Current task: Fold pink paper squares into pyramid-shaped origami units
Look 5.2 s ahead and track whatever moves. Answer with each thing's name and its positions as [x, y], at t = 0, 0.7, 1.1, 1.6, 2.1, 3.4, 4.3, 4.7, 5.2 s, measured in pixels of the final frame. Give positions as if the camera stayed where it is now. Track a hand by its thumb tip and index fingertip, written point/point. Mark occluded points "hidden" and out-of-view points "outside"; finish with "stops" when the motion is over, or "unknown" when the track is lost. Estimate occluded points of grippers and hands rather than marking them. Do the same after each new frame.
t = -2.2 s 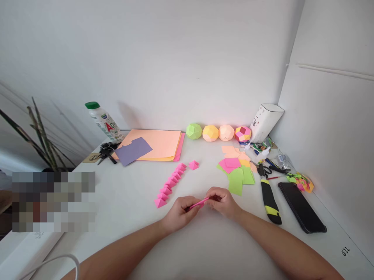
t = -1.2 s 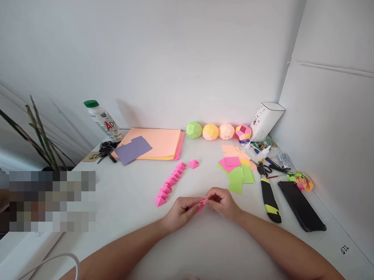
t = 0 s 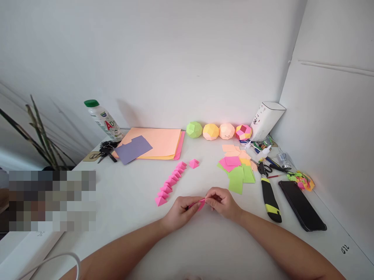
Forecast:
left hand: [202, 203]/[210, 204] [203, 203]/[207, 205] [202, 200]/[203, 202] [201, 198]/[198, 206] [201, 199]/[199, 206] [198, 202]/[195, 205] [201, 201]/[199, 205] [200, 201]/[196, 204] [200, 200]/[196, 204]

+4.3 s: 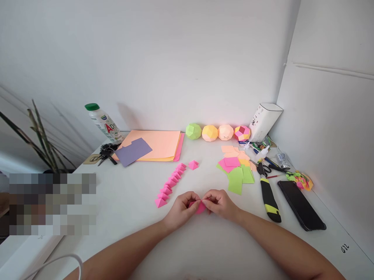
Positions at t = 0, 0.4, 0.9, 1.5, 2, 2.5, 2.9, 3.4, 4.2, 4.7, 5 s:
pink origami paper square: [200, 207] [201, 206] [202, 205] [199, 203] [203, 204] [199, 201] [200, 202] [200, 199] [200, 202] stops
left hand: [201, 201]/[199, 206] [200, 202]/[196, 205] [200, 201]/[196, 205] [197, 195]/[195, 204] [201, 203]/[204, 195] [200, 202]/[206, 195] [201, 204]/[208, 196] [199, 202]/[203, 191] [201, 203]/[206, 200] [202, 203]/[208, 202] [202, 203]/[208, 207]

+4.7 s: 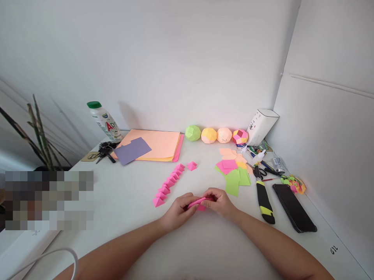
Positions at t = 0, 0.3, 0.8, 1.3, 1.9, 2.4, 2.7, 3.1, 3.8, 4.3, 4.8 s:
left hand: [199, 203]/[205, 203] [199, 204]/[204, 207] [198, 203]/[201, 211] [197, 203]/[205, 201] [197, 203]/[206, 202] [198, 203]/[205, 203] [198, 204]/[205, 204] [197, 198]/[197, 205] [200, 203]/[194, 208] [198, 201]/[195, 204] [198, 201]/[194, 201]
right hand: [201, 202]/[203, 200] [202, 202]/[204, 201] [201, 203]/[203, 202] [201, 202]/[202, 202] [201, 202]/[204, 202] [201, 203]/[204, 203] [201, 202]/[203, 204] [207, 192]/[207, 202] [201, 203]/[194, 199] [202, 202]/[194, 200] [203, 203]/[196, 204]

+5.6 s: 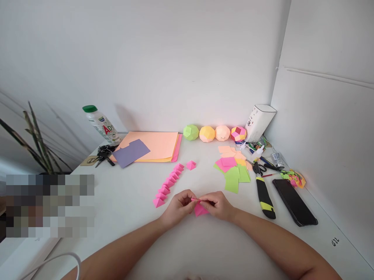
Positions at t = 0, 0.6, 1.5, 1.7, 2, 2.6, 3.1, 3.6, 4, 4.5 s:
left hand: [198, 200]/[195, 203] [192, 196]/[190, 200] [195, 200]/[191, 202] [198, 202]/[196, 205] [199, 204]/[195, 208] [193, 199]/[189, 202] [194, 193]/[193, 195] [196, 196]/[196, 192] [198, 201]/[194, 195] [198, 201]/[200, 199]
right hand: [202, 202]/[197, 207] [202, 201]/[197, 205] [204, 202]/[205, 208] [203, 204]/[204, 208] [204, 205]/[202, 209] [207, 200]/[209, 203] [203, 197]/[206, 198] [203, 197]/[202, 195] [202, 199]/[199, 198] [201, 199]/[198, 199]

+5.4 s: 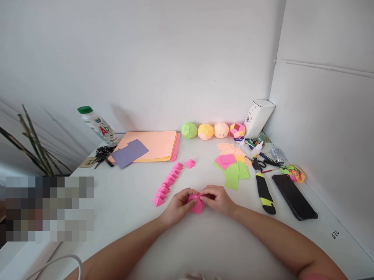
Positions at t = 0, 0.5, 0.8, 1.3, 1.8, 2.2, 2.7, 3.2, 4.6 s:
left hand: [199, 198]/[200, 197] [198, 199]/[199, 194] [199, 199]/[200, 194] [199, 198]/[199, 188] [198, 199]/[199, 192] [198, 197]/[198, 197] [198, 198]/[202, 201] [197, 198]/[202, 199] [198, 199]/[196, 208]
right hand: [200, 197]/[197, 197] [201, 198]/[197, 198] [201, 197]/[199, 199] [202, 195]/[199, 196] [201, 198]/[197, 199] [199, 201]/[196, 199] [200, 198]/[198, 197] [199, 197]/[199, 200] [201, 200]/[203, 205]

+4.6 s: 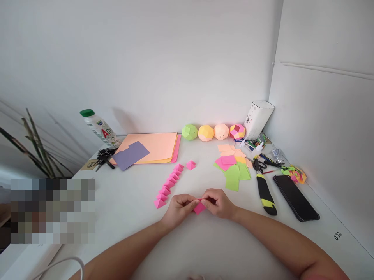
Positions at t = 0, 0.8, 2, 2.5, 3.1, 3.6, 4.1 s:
pink origami paper square: [199, 206] [199, 208] [202, 199] [200, 198] stops
left hand: [199, 200]/[197, 209] [200, 202]/[189, 211] [199, 199]/[201, 202] [197, 198]/[199, 190] [195, 195]/[200, 195] [197, 197]/[196, 190] [198, 200]/[199, 191]
right hand: [202, 202]/[204, 206] [203, 204]/[207, 207] [204, 201]/[206, 201] [206, 199]/[204, 207] [202, 202]/[200, 203] [204, 195]/[199, 189] [204, 195]/[199, 190]

